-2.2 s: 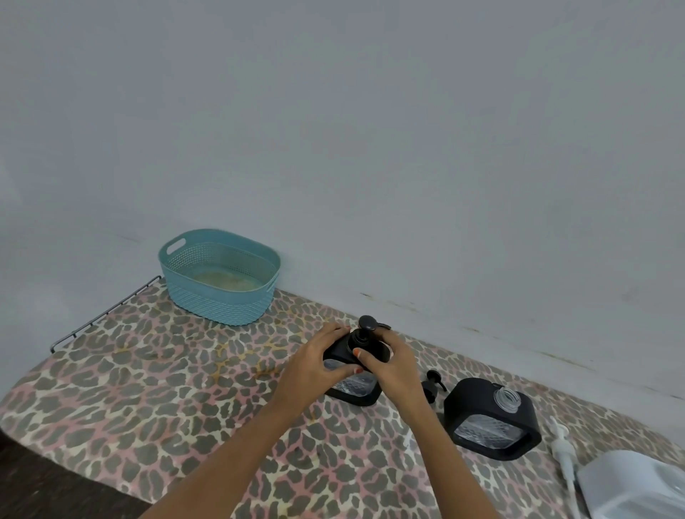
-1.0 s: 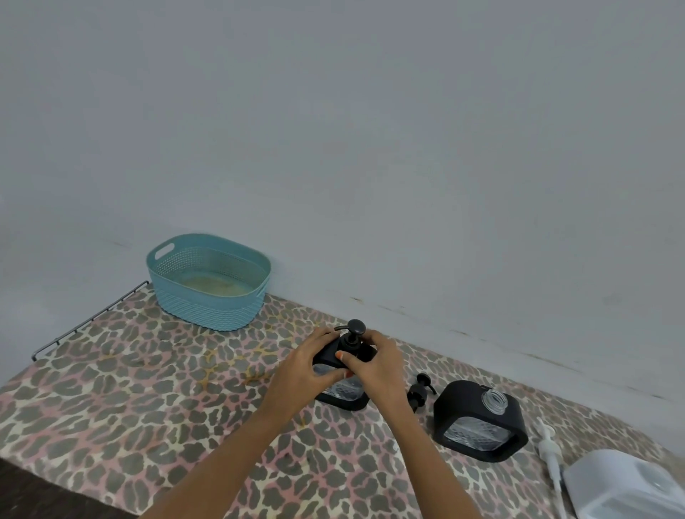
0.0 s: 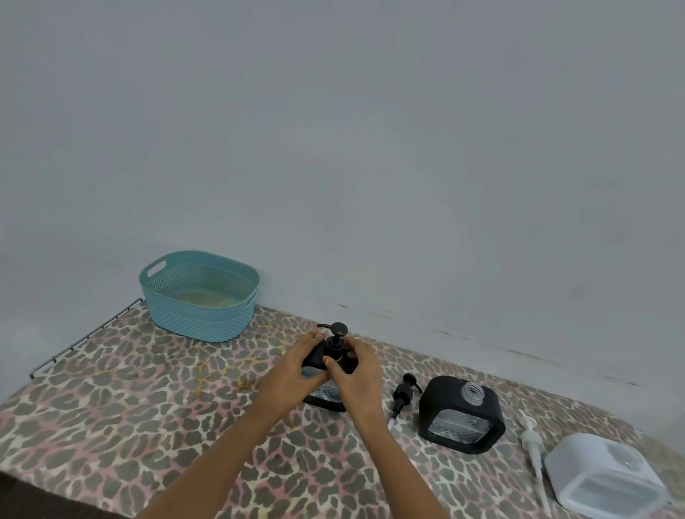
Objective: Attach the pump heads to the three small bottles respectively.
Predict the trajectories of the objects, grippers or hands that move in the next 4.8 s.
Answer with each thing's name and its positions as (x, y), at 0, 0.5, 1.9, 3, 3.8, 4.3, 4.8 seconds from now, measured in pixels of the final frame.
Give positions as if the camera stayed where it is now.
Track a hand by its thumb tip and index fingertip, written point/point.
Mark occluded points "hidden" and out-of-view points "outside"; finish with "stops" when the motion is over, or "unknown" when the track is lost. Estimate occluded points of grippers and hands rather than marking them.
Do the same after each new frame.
black square bottle: (461, 415) (461, 415) (461, 415) (477, 419) (469, 420) stops
black pump head: (405, 392) (405, 392) (416, 356) (541, 323) (490, 377) (486, 380) (482, 379)
left hand: (333, 366)/(325, 329) (333, 369)/(317, 331) (326, 366)/(312, 329) (478, 411)/(463, 366) (474, 412)/(464, 379) (471, 408)/(467, 380) (477, 411)/(469, 382)
right hand: (328, 354)/(340, 335) (428, 358)/(429, 353) (406, 347)/(422, 351) (524, 318)/(540, 307) (473, 387)/(485, 367) (463, 387)/(481, 371) (468, 392)/(477, 376)

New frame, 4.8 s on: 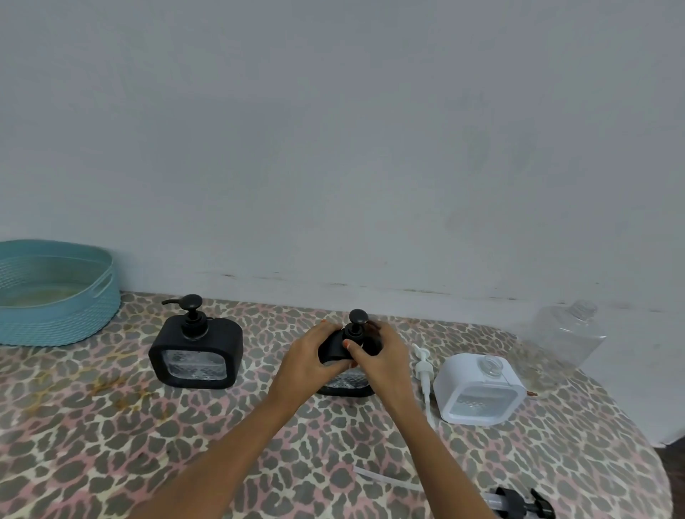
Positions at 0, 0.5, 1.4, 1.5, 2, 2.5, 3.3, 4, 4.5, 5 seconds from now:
right hand: (347, 339)/(357, 321) (348, 340)/(355, 321) (350, 346)/(350, 318) (351, 344)/(353, 323) (351, 341)/(356, 321) (350, 341)/(352, 327) (340, 341)/(349, 324) (340, 329)/(360, 330) (340, 332)/(354, 329) (399, 329)/(408, 327)

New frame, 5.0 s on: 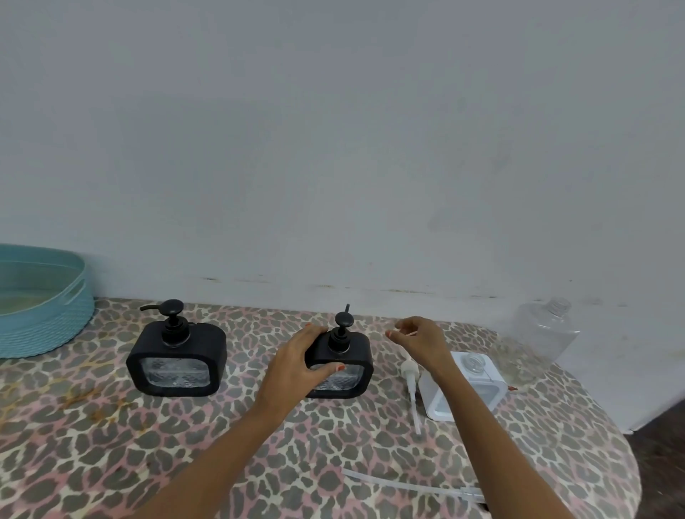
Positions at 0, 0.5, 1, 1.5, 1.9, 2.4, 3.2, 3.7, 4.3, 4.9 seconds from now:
white pump head: (410, 369) (408, 370) (403, 349) (442, 305) (525, 297) (553, 294) (488, 347) (486, 351) stops
left hand: (341, 362)/(331, 329) (344, 361)/(333, 331) (342, 361)/(333, 330) (356, 339)/(330, 280) (458, 354)/(439, 291) (477, 379)/(462, 340) (477, 378)/(463, 347) (476, 375)/(466, 347) stops
right hand: (385, 329)/(394, 327) (399, 359)/(412, 351) (392, 344)/(409, 341) (427, 307)/(450, 316) (496, 296)/(530, 320) (523, 290)/(533, 284) (467, 354)/(475, 340) (464, 357)/(484, 344) (462, 358)/(473, 336) (473, 362)/(471, 338)

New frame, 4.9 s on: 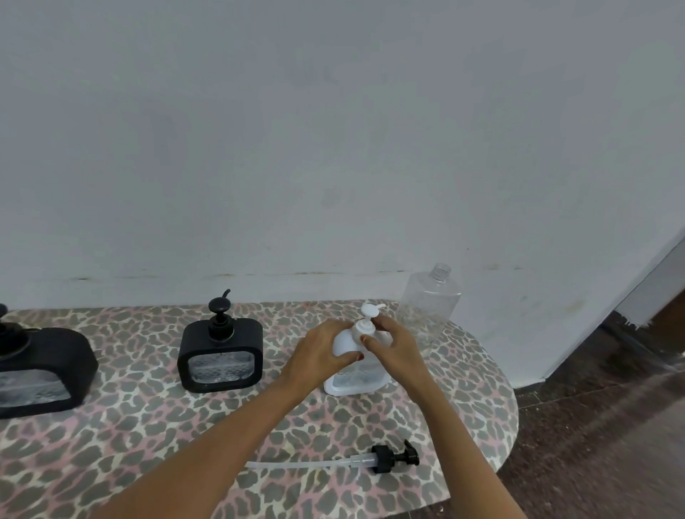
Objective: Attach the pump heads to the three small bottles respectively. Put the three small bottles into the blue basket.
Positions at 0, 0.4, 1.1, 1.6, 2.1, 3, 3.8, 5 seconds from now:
black square bottle: (37, 373) (37, 373) (37, 373) (37, 373) (37, 373) (37, 373) (37, 373) outside
black pump head: (7, 330) (7, 330) (7, 330) (7, 330) (7, 330) (7, 330) (7, 330) outside
left hand: (362, 351)/(359, 323) (363, 348)/(361, 325) (362, 350)/(356, 321) (362, 352)/(358, 323) (364, 351)/(357, 321) (339, 323)/(327, 273) outside outside
right hand: (362, 333)/(363, 310) (351, 331)/(364, 316) (360, 333)/(366, 318) (359, 334)/(365, 321) (357, 332)/(363, 324) (353, 310)/(376, 281) (38, 324)/(77, 286) outside

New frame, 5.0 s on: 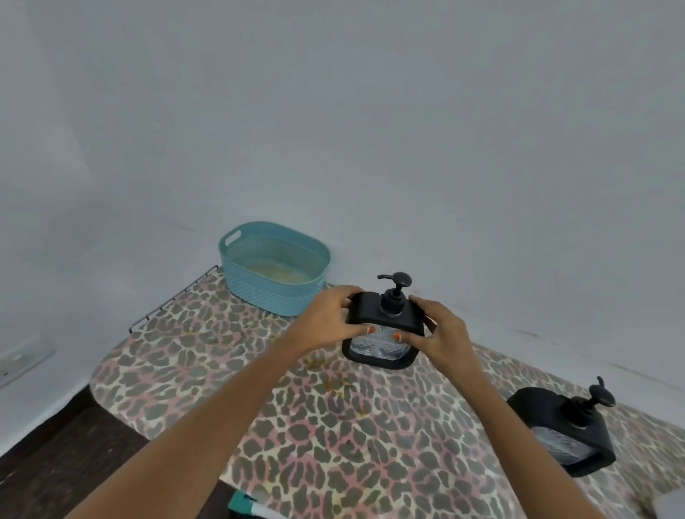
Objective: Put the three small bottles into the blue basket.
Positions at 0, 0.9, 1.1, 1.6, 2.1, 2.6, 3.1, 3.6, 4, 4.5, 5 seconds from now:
black square bottle: (383, 331) (258, 244) (256, 252) (254, 259) (259, 253) (241, 248) stops
black pump head: (396, 291) (260, 206) (256, 217) (252, 224) (251, 220) stops
black square bottle: (562, 432) (562, 432) (562, 432) (562, 432) (562, 432) (562, 432) (562, 432) (564, 439) (558, 429) (441, 313) (308, 238)
black pump head: (589, 402) (589, 402) (589, 402) (589, 402) (589, 402) (589, 402) (589, 402) (579, 398) (568, 381) (451, 262) (310, 193)
left hand: (372, 328)/(366, 290) (251, 240)/(234, 220) (252, 249)/(233, 235) (250, 254)/(228, 244) (253, 251)/(232, 231) (387, 302)/(362, 265) (561, 398)/(527, 346) (574, 434)/(557, 392) (557, 423)/(545, 374) (440, 305)/(424, 262) (302, 227)/(287, 202)
right hand: (395, 336)/(407, 298) (280, 232)/(262, 207) (277, 233)/(254, 216) (275, 243)/(252, 219) (289, 244)/(284, 231) (412, 287)/(408, 270) (632, 380)/(625, 359) (585, 444)/(597, 410) (583, 433)/(586, 397) (471, 309)/(474, 276) (341, 223)/(334, 200)

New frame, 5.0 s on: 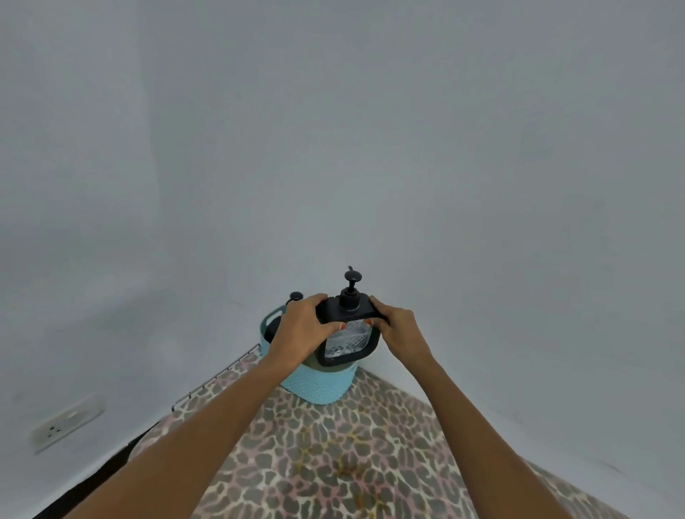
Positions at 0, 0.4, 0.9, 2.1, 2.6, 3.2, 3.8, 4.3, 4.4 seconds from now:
black square bottle: (347, 331) (326, 336) (319, 340) stops
black pump head: (351, 288) (326, 302) (321, 311) stops
left hand: (342, 322)/(329, 296) (323, 334)/(310, 314) (319, 341)/(303, 322) (317, 344)/(299, 327) (376, 367)/(361, 342) outside outside outside outside
right hand: (379, 317)/(374, 293) (350, 323)/(337, 312) (340, 332)/(329, 322) (339, 338)/(335, 314) (402, 368)/(397, 351) outside outside outside outside

